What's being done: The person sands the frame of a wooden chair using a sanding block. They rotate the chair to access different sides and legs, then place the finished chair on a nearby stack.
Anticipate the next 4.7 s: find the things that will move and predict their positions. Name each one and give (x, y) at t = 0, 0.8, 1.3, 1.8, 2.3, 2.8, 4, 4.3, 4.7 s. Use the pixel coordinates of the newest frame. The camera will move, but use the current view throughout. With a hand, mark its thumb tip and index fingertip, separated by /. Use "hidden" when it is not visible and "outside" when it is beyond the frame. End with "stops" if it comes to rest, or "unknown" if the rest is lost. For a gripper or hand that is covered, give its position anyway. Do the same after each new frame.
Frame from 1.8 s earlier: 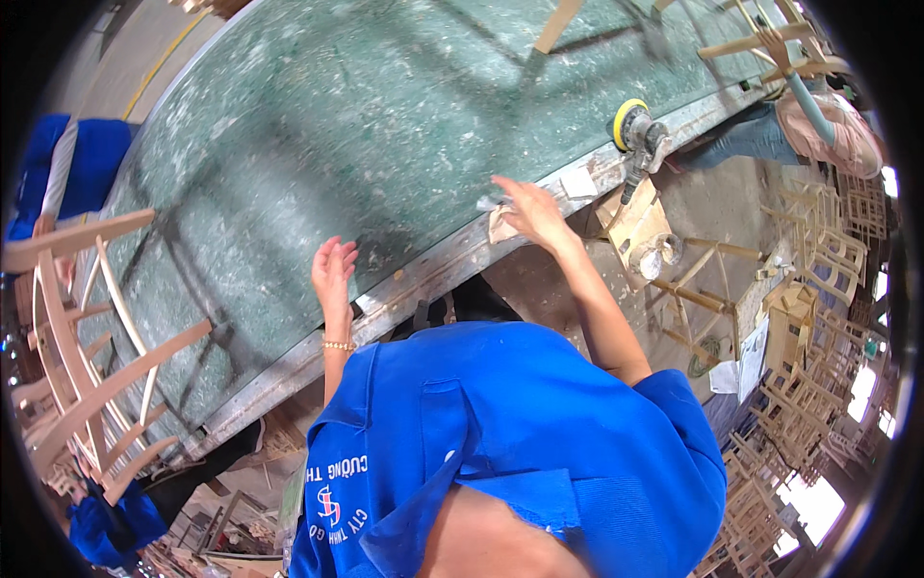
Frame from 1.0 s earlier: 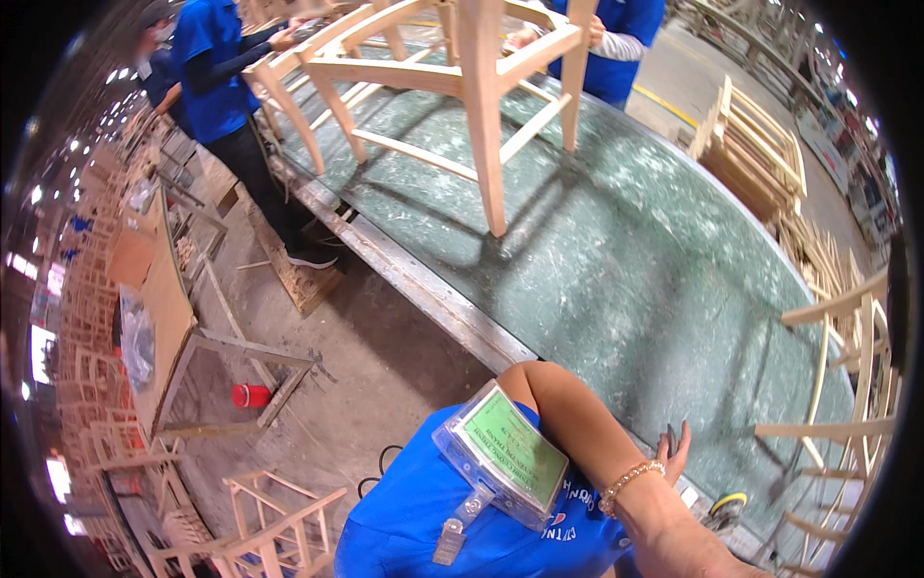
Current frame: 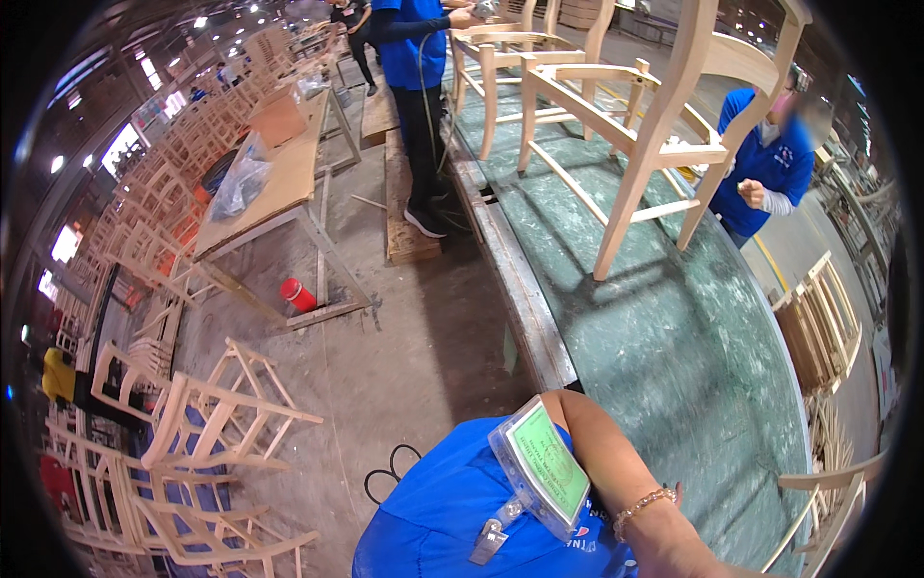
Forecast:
right hand: (662, 498)/(683, 484) (653, 497)/(671, 483) (652, 491)/(669, 476) (648, 492)/(663, 478) (641, 496)/(654, 484) (643, 509)/(652, 503) (604, 514)/(619, 507) (626, 529)/(634, 523) (630, 519)/(635, 511)

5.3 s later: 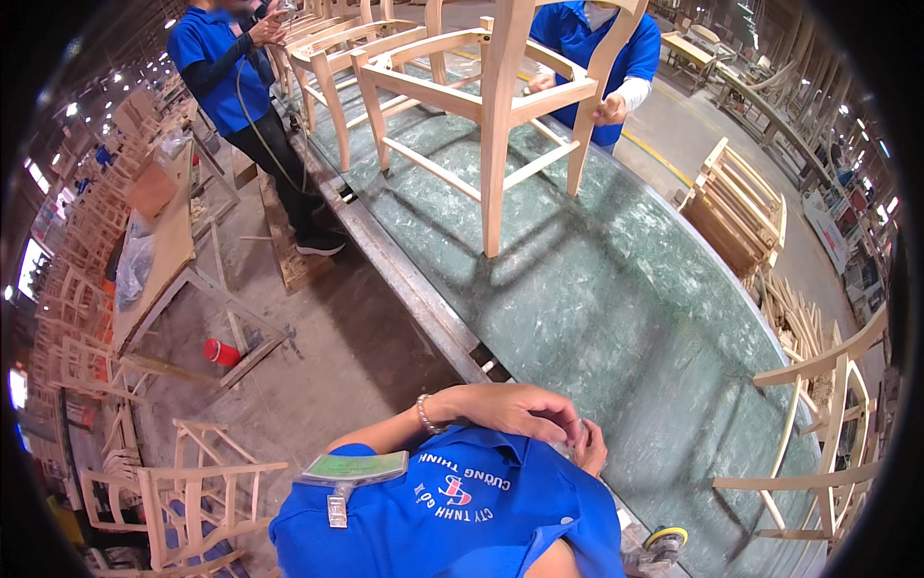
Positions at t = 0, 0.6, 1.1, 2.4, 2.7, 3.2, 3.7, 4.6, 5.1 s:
wooden chair frame: (484, 101) (484, 101) (637, 182) (727, 194) (713, 176) (726, 180) (702, 201) (714, 201) (697, 208)
small plastic bag of beige wood filler: (603, 474) (603, 474) (603, 474) (603, 474) (603, 474) (603, 474) (603, 474) (712, 265) (791, 232)
left hand: (560, 439)/(574, 433) (496, 309)/(502, 312) (486, 175)/(478, 161) (649, 81)/(639, 79) (664, 81)/(653, 79) (669, 89)/(671, 89) (643, 74)/(631, 72) stops
right hand: (586, 431)/(587, 421) (574, 351)/(580, 341) (665, 327)/(664, 319) (751, 330)/(772, 336) (745, 344)/(756, 351) (738, 374)/(738, 374) (628, 508)/(618, 511) (708, 277)/(695, 272) (794, 250)/(794, 233)

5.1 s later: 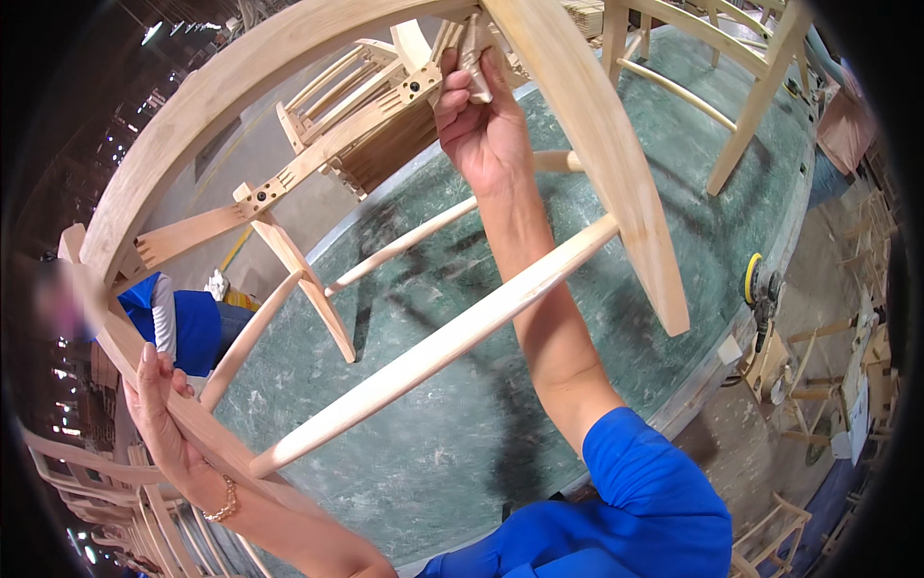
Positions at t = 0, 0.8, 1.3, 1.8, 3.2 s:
small plastic bag of beige wood filler: (475, 61) (480, 53) (487, 59) (487, 61) (455, 66)
right hand: (497, 57)/(461, 45) (481, 43)/(465, 26) (493, 43)/(479, 28) (488, 48)/(479, 29) (451, 84)/(485, 8)

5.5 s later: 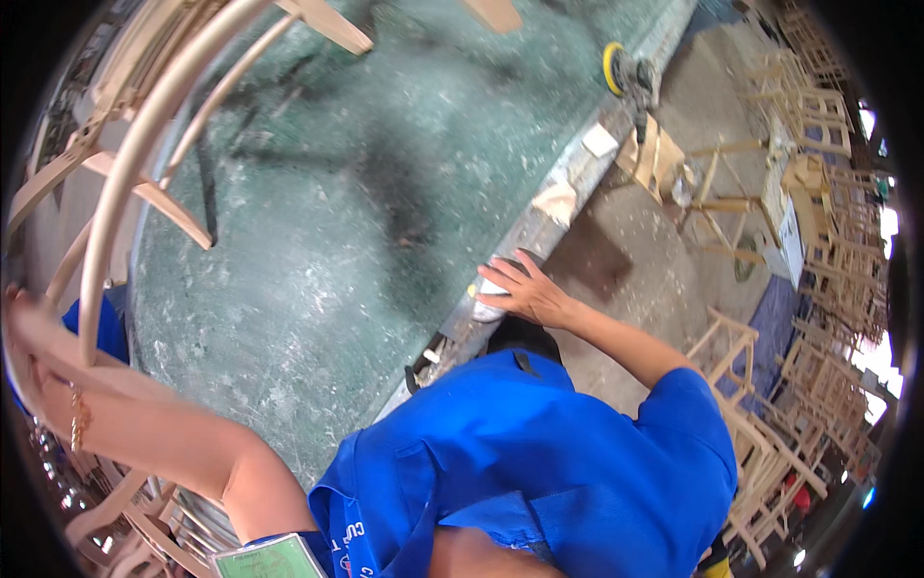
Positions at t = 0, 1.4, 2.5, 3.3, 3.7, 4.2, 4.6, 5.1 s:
wooden chair frame: (123, 137) (132, 67) (120, 57) hidden (44, 198) (272, 36) outside (259, 163)
folded white sandpaper disc: (491, 296) outside outside outside (328, 332) hidden hidden hidden
right hand: (509, 306)/(484, 295) outside outside outside (309, 375)/(284, 302) (435, 379)/(427, 346) (631, 241)/(649, 221) (553, 260)/(561, 240)

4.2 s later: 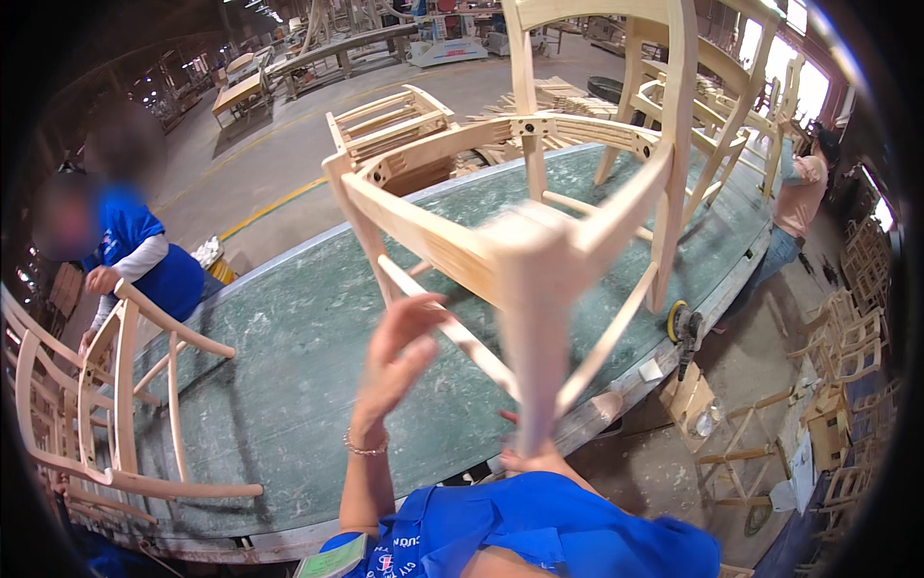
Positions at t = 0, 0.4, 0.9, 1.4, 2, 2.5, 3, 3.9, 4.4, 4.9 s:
wooden chair frame: (527, 217) (590, 236) (486, 272) (450, 202) (423, 175) (433, 217) (462, 195) (530, 239) (456, 181) (446, 140)
folded white sandpaper disc: hidden hidden hidden (601, 291) (643, 297) (454, 390) (598, 401) hidden hidden hidden
left hand: (435, 344)/(422, 298) (427, 293)/(430, 283) (304, 409)/(284, 387) (297, 345)/(286, 334) (335, 348)/(340, 357) (394, 431)/(398, 418) (583, 456)/(574, 442) (422, 332)/(405, 318) (359, 269)/(335, 255) (332, 190)/(329, 194)
right hand: (501, 457)/(504, 437) (656, 415)/(671, 406) (602, 420)/(610, 411) (597, 293)/(603, 280) (605, 298)/(627, 282) (443, 421)/(438, 369) (558, 432)/(578, 356) (634, 436)/(655, 413) (659, 309)/(670, 299) (627, 177)/(656, 147)

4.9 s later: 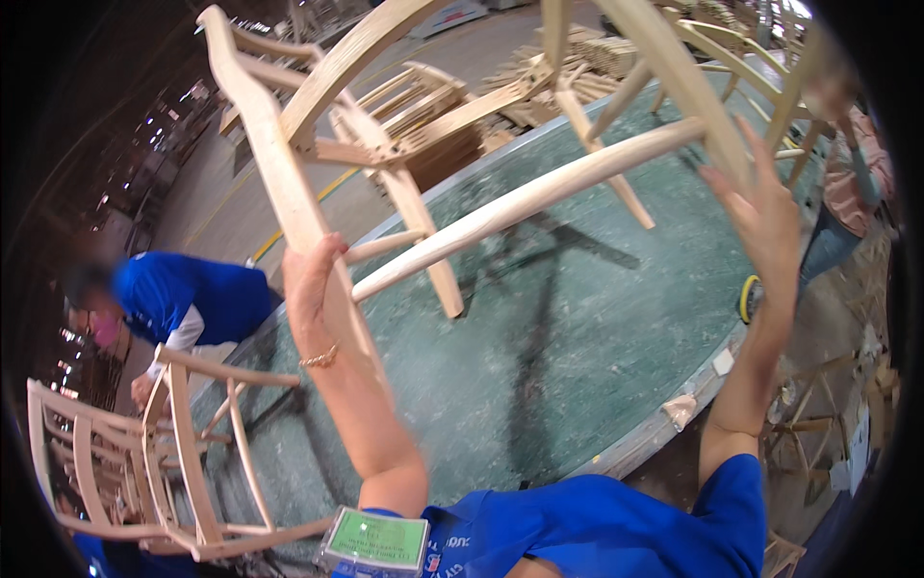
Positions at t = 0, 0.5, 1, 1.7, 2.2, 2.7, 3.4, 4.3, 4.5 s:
wooden chair frame: (455, 152) (492, 126) (525, 177) (538, 217) (525, 214) (536, 226) (538, 195) (568, 216) (596, 181)
left hand: (334, 235)/(334, 236) (366, 234)/(353, 228) (409, 276)/(379, 266) (449, 323)/(416, 311) (447, 328)/(409, 314) (456, 325)/(414, 309) (437, 299)/(399, 286) (505, 411)/(487, 385) (553, 368)/(501, 328)
right hand: (710, 170)/(740, 122) (708, 183)/(734, 154) (733, 248)/(759, 228) (750, 297)/(756, 274) (721, 294)/(721, 271) (751, 292)/(748, 263) (623, 392)/(635, 358) (775, 325)/(772, 289) (793, 305)/(779, 276)

